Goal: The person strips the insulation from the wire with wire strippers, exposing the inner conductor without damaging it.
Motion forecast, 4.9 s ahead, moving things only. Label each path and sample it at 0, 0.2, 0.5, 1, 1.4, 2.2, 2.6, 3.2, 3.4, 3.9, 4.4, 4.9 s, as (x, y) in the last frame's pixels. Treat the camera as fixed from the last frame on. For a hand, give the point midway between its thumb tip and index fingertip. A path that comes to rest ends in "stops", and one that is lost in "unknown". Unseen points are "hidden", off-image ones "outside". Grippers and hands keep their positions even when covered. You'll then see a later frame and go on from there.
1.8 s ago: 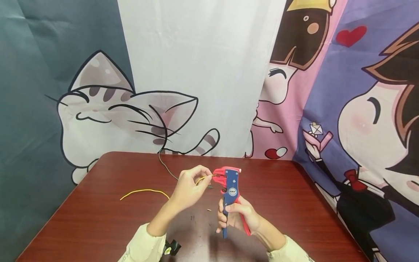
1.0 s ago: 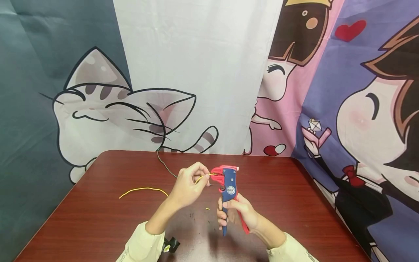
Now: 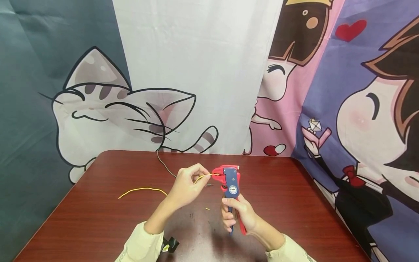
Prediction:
short yellow wire: (198, 179) (198, 179) (198, 175) (199, 176) (200, 175) (203, 175) (203, 174) (205, 174) (202, 178) (200, 172) stops
left hand: (209, 178) (209, 178) (208, 178) (209, 177) (206, 177) (205, 177) (204, 176) (207, 179) (207, 178) (201, 174) (196, 171) (195, 170)

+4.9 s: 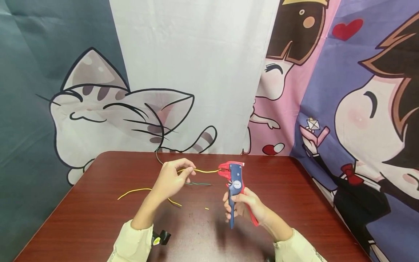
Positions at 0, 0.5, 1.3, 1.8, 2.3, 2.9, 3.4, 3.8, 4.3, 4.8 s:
red and blue wire stripper: (236, 186) (235, 187) (235, 190) (233, 193) (231, 193) (230, 190) (224, 190) (228, 190) (231, 192) (232, 192)
short yellow wire: (198, 170) (199, 173) (199, 172) (193, 171) (192, 173) stops
left hand: (193, 170) (193, 171) (193, 171) (208, 179) (208, 178) (207, 177) (203, 176) (204, 176) (205, 177) (207, 178)
right hand: (228, 201) (228, 203) (231, 207) (226, 212) (225, 212) (225, 207) (217, 201) (221, 203) (224, 205) (226, 203)

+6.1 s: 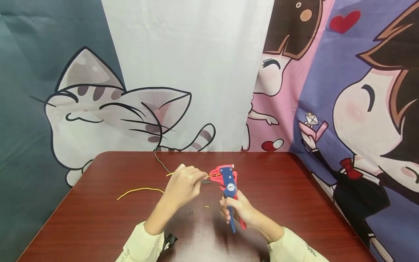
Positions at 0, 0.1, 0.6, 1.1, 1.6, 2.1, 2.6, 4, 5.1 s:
red and blue wire stripper: (230, 189) (231, 189) (238, 186) (234, 196) (232, 197) (232, 197) (231, 198) stops
short yellow wire: (191, 175) (191, 174) (188, 174) (196, 175) (189, 176) (187, 177) (194, 181) (200, 192) (200, 192)
long yellow wire: (148, 188) (148, 188) (148, 188) (148, 188) (148, 188) (148, 188) (148, 188) (148, 191) (156, 194)
left hand: (205, 178) (205, 178) (198, 176) (196, 175) (194, 177) (195, 182) (196, 185) (168, 203) (177, 196)
right hand: (223, 207) (224, 207) (230, 203) (226, 212) (224, 212) (224, 213) (224, 216) stops

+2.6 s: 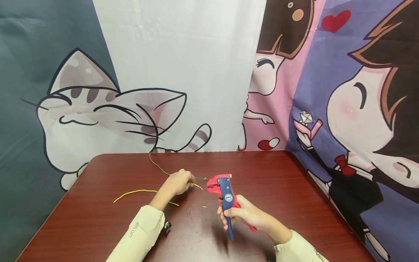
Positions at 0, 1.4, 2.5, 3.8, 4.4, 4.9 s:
short yellow wire: (187, 181) (192, 194) stops
long yellow wire: (146, 191) (144, 192) (152, 196) (170, 204) (169, 196) (172, 191)
left hand: (192, 186) (165, 204) (174, 197) (189, 188) (194, 189) (195, 189)

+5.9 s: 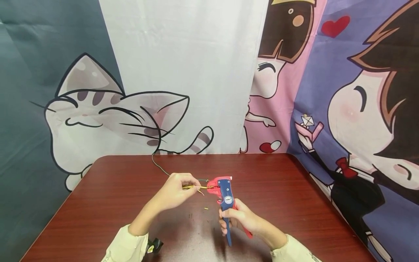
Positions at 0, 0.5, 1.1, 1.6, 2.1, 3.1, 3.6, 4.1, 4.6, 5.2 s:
red and blue wire stripper: (228, 202) (228, 203) (228, 204) (220, 200) (220, 201) (219, 200) (222, 198) stops
left hand: (199, 189) (201, 191) (202, 191) (198, 187) (198, 187) (198, 185) (193, 183) stops
right hand: (222, 219) (221, 221) (220, 223) (217, 216) (213, 211) (213, 219) (214, 212) (217, 218) (218, 220) (218, 222)

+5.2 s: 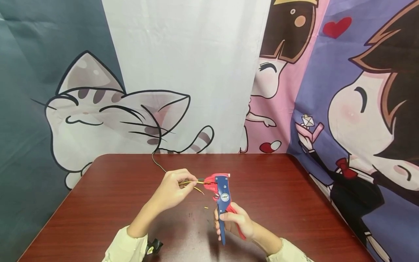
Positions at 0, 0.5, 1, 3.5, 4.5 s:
red and blue wire stripper: (224, 199) (225, 200) (224, 195) (271, 172) (254, 183)
long yellow wire: (176, 186) (177, 186) (176, 186) (135, 180) (155, 182)
right hand: (218, 222) (218, 223) (218, 218) (262, 183) (246, 196)

